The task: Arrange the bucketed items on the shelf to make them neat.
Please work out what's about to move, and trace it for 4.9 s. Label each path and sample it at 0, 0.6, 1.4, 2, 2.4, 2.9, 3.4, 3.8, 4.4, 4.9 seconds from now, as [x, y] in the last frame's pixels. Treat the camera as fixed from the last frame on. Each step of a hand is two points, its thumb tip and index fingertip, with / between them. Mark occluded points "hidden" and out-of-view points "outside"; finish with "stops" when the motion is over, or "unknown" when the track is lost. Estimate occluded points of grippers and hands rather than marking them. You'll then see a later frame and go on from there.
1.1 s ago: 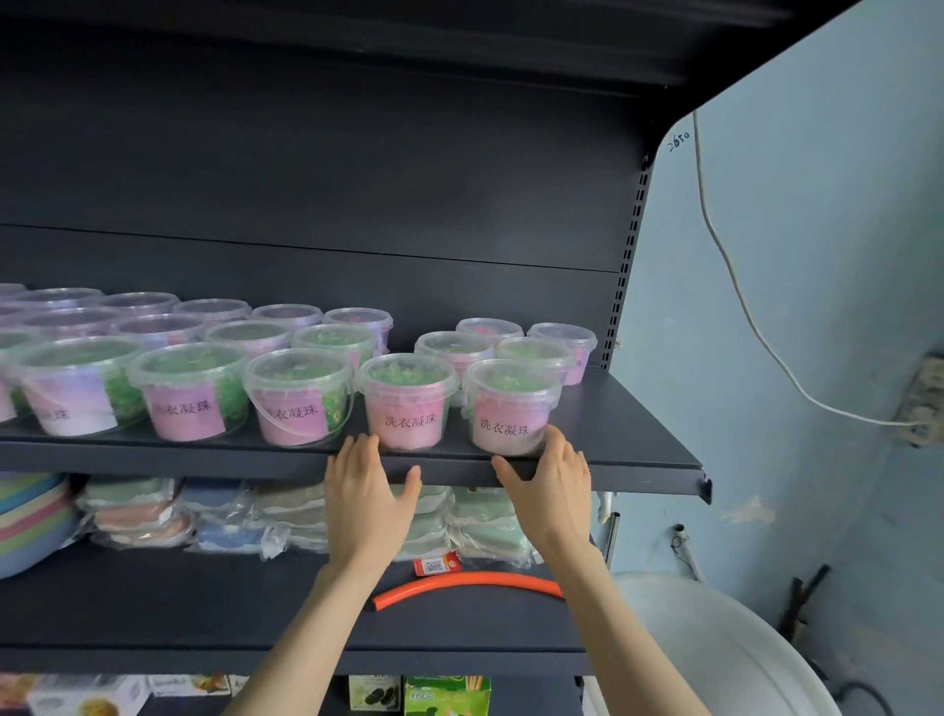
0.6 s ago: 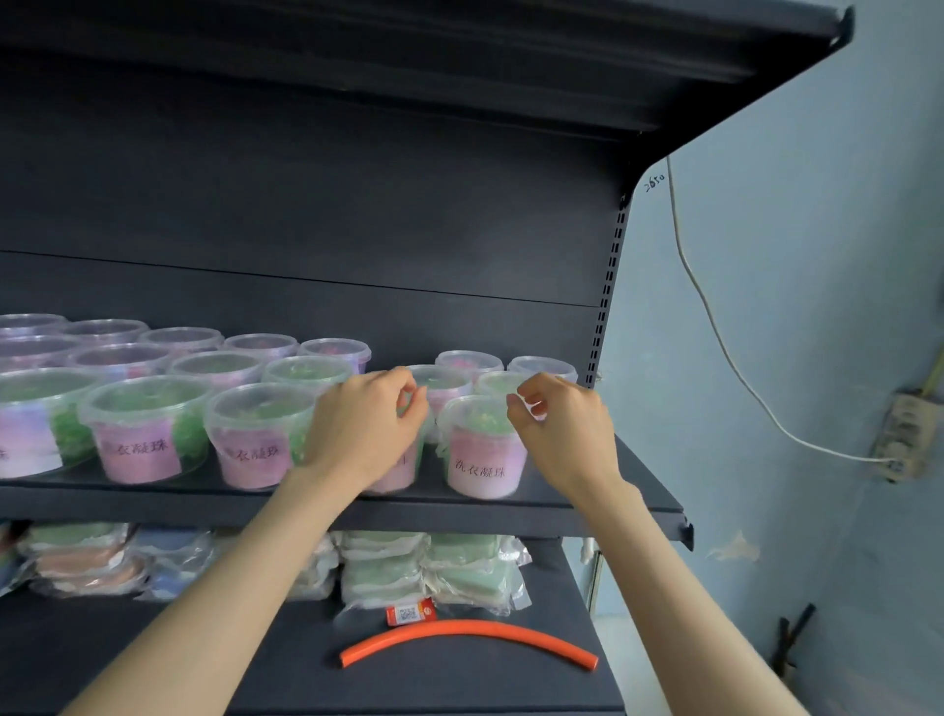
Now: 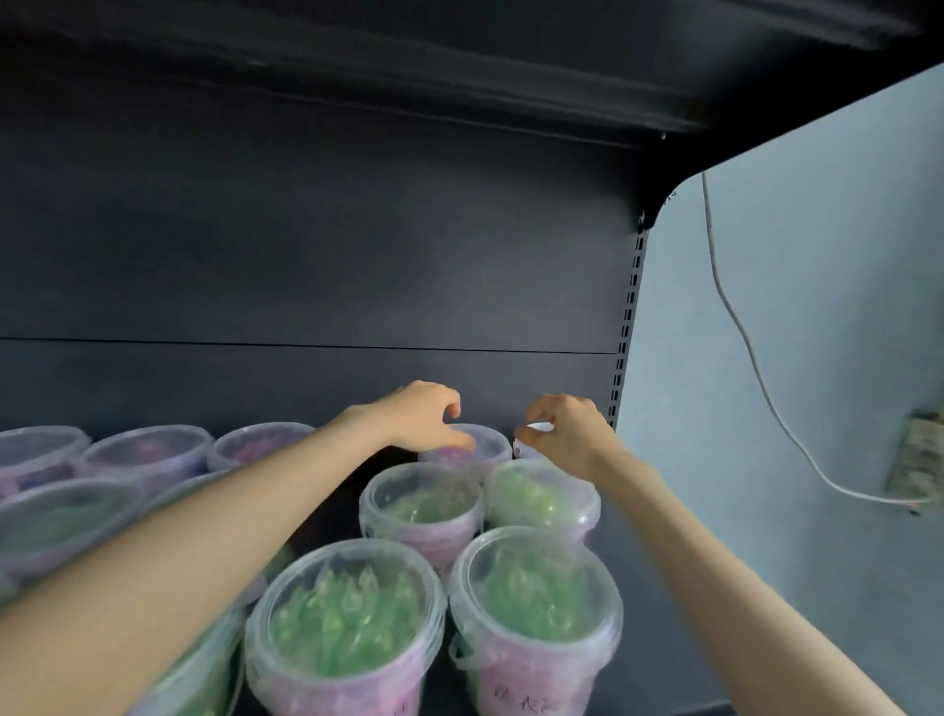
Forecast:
clear bucket of pink-purple laundry pods: [466, 455] [449, 454] [376, 461] [375, 461] [377, 462] [376, 454] stops
clear bucket of pink-purple laundry pods: [543, 449] [554, 456] [473, 456] stops
clear bucket of green laundry pods with pink label: [422, 517] [422, 517] [422, 517] [422, 517] [422, 517] [422, 516] [400, 513] [377, 514] stops
clear bucket of green laundry pods with pink label: [541, 511] [541, 511] [541, 511] [541, 511] [541, 511] [541, 506] [510, 507] [492, 508] stops
left hand: [476, 440]/[455, 415] [479, 456]/[457, 424] [403, 454]/[401, 434] [390, 456]/[397, 437] [389, 456]/[398, 437] [459, 489]/[453, 469] [428, 518]/[422, 492] [403, 520]/[408, 493] [400, 518]/[397, 492] [396, 519]/[398, 495]
right hand: [518, 428]/[523, 421] [508, 451]/[516, 436] [435, 448]/[468, 444] [443, 448]/[441, 437] [447, 447]/[445, 434] [490, 475]/[493, 447] [485, 511]/[488, 477] [467, 508]/[472, 474] [462, 511]/[461, 479] [462, 509]/[460, 482]

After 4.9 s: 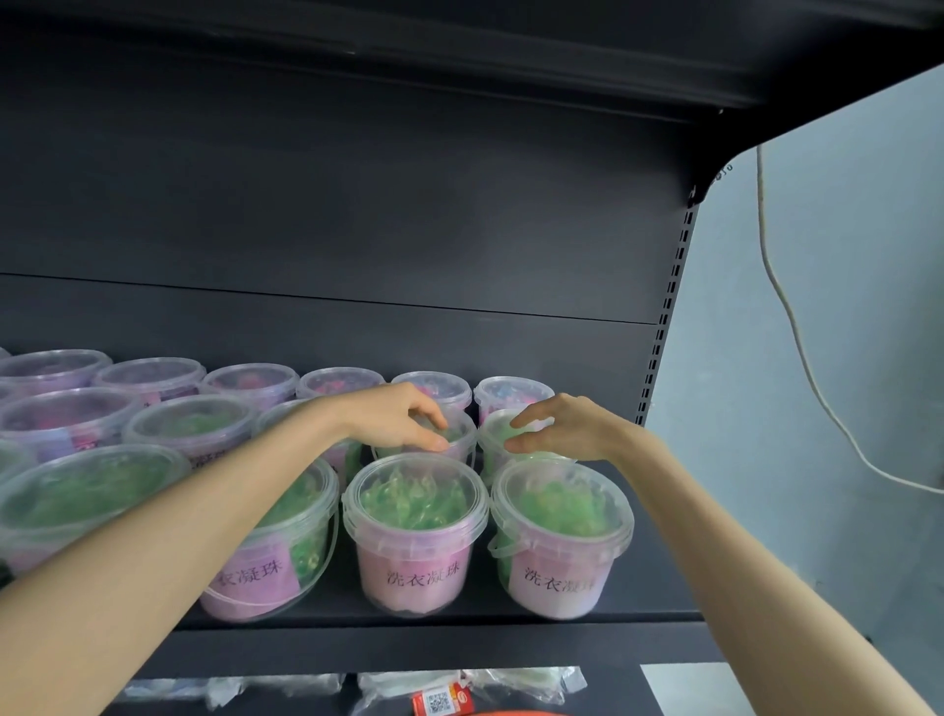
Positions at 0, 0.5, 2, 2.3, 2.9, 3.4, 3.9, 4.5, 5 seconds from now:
left hand: [450, 442]/[450, 427] [450, 440]/[450, 427] [457, 597]/[341, 542] [443, 587]/[348, 544] [444, 592]/[346, 549] [399, 669]/[362, 619] [251, 592]/[242, 502] [181, 596]/[181, 511] [89, 587]/[95, 516]
right hand: [504, 441]/[503, 422] [505, 440]/[503, 421] [513, 603]/[603, 522] [512, 586]/[613, 529] [512, 586]/[606, 530] [528, 669]/[577, 607] [351, 573]/[383, 497] [290, 582]/[327, 491] [206, 566]/[241, 505]

